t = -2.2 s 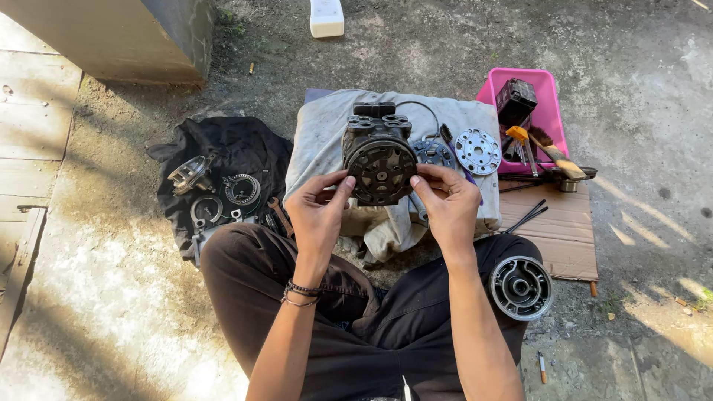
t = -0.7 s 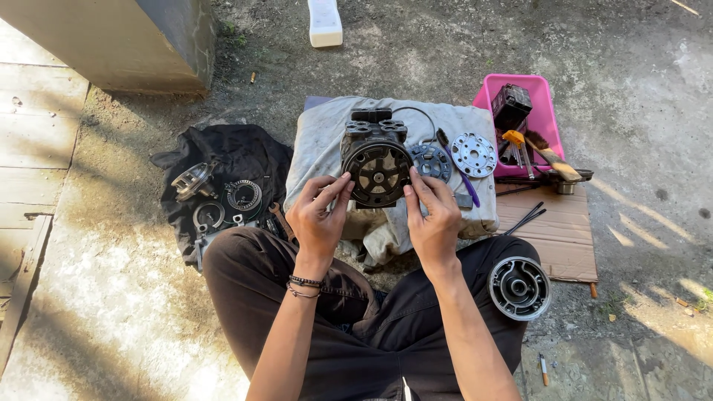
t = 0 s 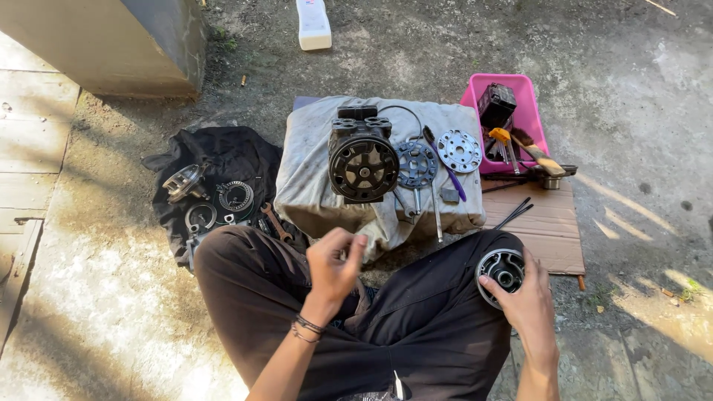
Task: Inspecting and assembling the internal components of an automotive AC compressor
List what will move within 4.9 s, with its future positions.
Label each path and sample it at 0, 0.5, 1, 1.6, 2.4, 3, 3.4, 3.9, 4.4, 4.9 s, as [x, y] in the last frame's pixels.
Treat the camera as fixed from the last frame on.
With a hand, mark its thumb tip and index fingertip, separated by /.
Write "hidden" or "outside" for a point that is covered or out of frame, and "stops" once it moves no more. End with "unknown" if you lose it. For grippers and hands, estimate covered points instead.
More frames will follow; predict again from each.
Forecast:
round metal compressor end cover: [505, 278] [475, 279] [420, 262] [428, 289] [395, 218] [378, 218] [378, 254] [365, 204] [359, 179] [360, 176]
left hand: [367, 235]/[363, 251] [464, 285]/[447, 248] [390, 245]/[401, 219] [394, 265]/[415, 243] [377, 241]/[380, 220] [340, 219]/[356, 212] [359, 269]/[357, 242] [347, 212]/[334, 186] [340, 186]/[326, 159] [343, 185]/[327, 160]
right hand: [480, 278]/[527, 249] [487, 267]/[503, 260] [436, 307]/[454, 233] [427, 335]/[445, 231] [368, 244]/[427, 179] [407, 234]/[416, 196] [402, 275]/[410, 242] [387, 220]/[405, 190] [384, 194]/[399, 165] [385, 189]/[401, 160]

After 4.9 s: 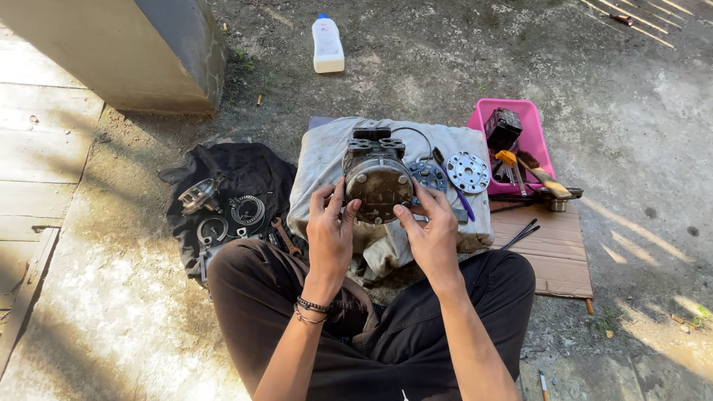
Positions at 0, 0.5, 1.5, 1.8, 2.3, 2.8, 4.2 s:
right hand: [399, 204]/[415, 177] [400, 200]/[417, 174] [403, 192]/[412, 177] [399, 190]/[407, 178] [399, 191]/[407, 184] [402, 189]/[408, 186] [466, 239]/[460, 241]

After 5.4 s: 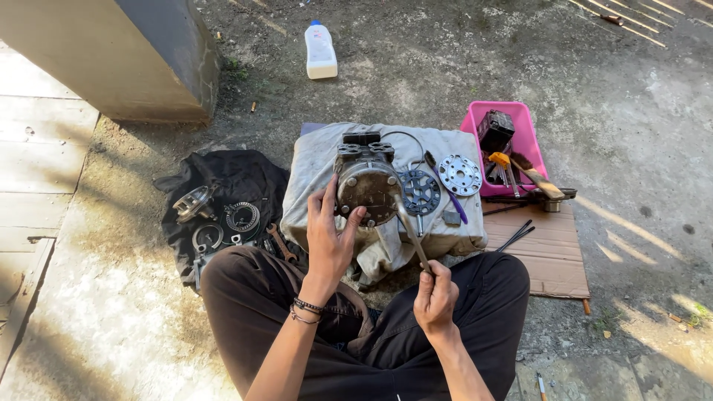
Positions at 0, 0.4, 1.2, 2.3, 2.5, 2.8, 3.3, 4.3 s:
L-shaped metal socket wrench: [412, 235] [412, 219] [409, 226] [382, 222] [386, 244] [378, 241] [420, 236] [414, 268]
left hand: [363, 209]/[335, 177] [364, 207]/[335, 174] [365, 207]/[337, 176] [367, 213]/[337, 178] [371, 235]/[342, 181] [366, 233]/[342, 183] [370, 233]/[340, 185] [365, 212]/[348, 177]
right hand: [425, 272]/[425, 262] [427, 259]/[422, 247] [422, 267]/[421, 255] [406, 259]/[402, 249] [407, 273]/[408, 264] [402, 270]/[404, 261] [426, 274]/[421, 268] [429, 293]/[431, 288]

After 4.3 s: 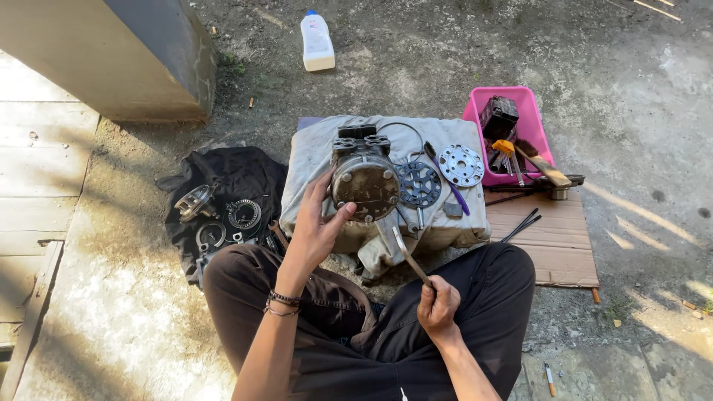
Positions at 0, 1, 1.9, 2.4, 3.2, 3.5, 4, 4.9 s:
metal AC compressor body: [361, 153] [357, 149] [358, 146] [357, 148] [356, 155] [355, 157] [359, 168] [330, 131]
L-shaped metal socket wrench: [410, 260] [466, 167] [440, 156] [439, 160] [416, 131] stops
left hand: [354, 205]/[337, 169] [350, 198]/[326, 169] [349, 196]/[327, 169] [352, 196]/[329, 167] [344, 203]/[323, 134] [341, 203]/[324, 132] [341, 221]/[327, 120] [320, 161]/[305, 124]
right hand: [426, 284]/[427, 279] [476, 188]/[472, 184] [443, 181]/[448, 174] [443, 189]/[451, 178] [378, 190]/[379, 129] [388, 196]/[382, 143] [380, 216]/[372, 124] [347, 176]/[344, 116]

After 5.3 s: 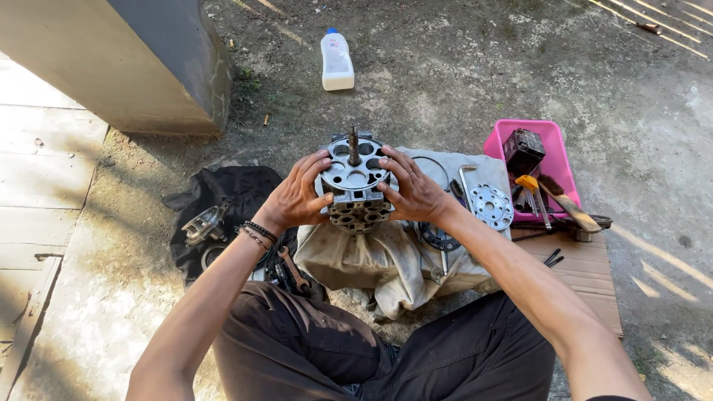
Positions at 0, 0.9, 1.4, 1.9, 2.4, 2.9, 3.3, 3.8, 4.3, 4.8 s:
left hand: [339, 213]/[337, 197] [332, 205]/[353, 213] [328, 125]/[326, 112] [331, 118]/[352, 134] [328, 124]/[336, 149] [372, 261]/[350, 231] [393, 265]/[399, 254] [321, 215]/[315, 201] [313, 192]/[307, 172] [315, 140]/[312, 130]
right hand: [382, 224]/[375, 182] [395, 202]/[375, 196] [385, 135]/[369, 122] [382, 126]/[375, 135] [353, 132]/[355, 150] [339, 130]/[365, 163] [348, 126]/[370, 159] stops

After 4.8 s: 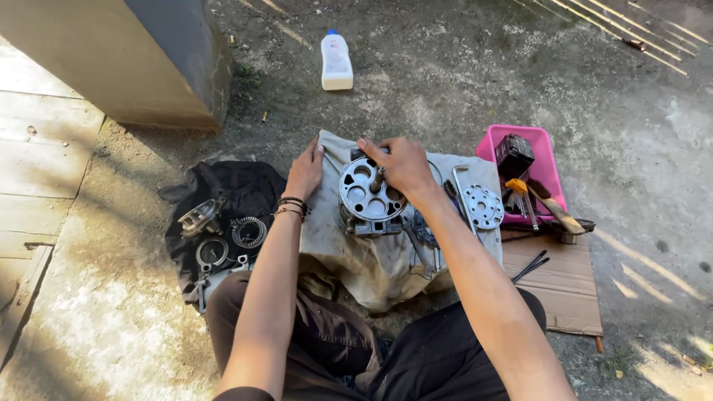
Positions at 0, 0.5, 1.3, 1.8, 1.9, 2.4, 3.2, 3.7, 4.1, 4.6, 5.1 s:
left hand: [320, 148]/[317, 138] [368, 172]/[351, 152] [346, 190]/[348, 180] [355, 179]/[339, 173] [366, 172]/[349, 165] [356, 180]/[336, 172] [349, 178]/[331, 168] [343, 171]/[325, 163] [342, 169]/[327, 162] [349, 179]/[332, 167] [350, 183]/[340, 173]
right hand: [361, 139]/[382, 172] [394, 141]/[384, 147] [391, 187]/[386, 174] [393, 184]/[388, 169] [390, 181]/[384, 168] [468, 200]/[461, 191] [491, 299]/[492, 294] [494, 300]/[494, 295] [493, 297]/[491, 294] [487, 295]/[487, 291] [483, 292]/[487, 289]

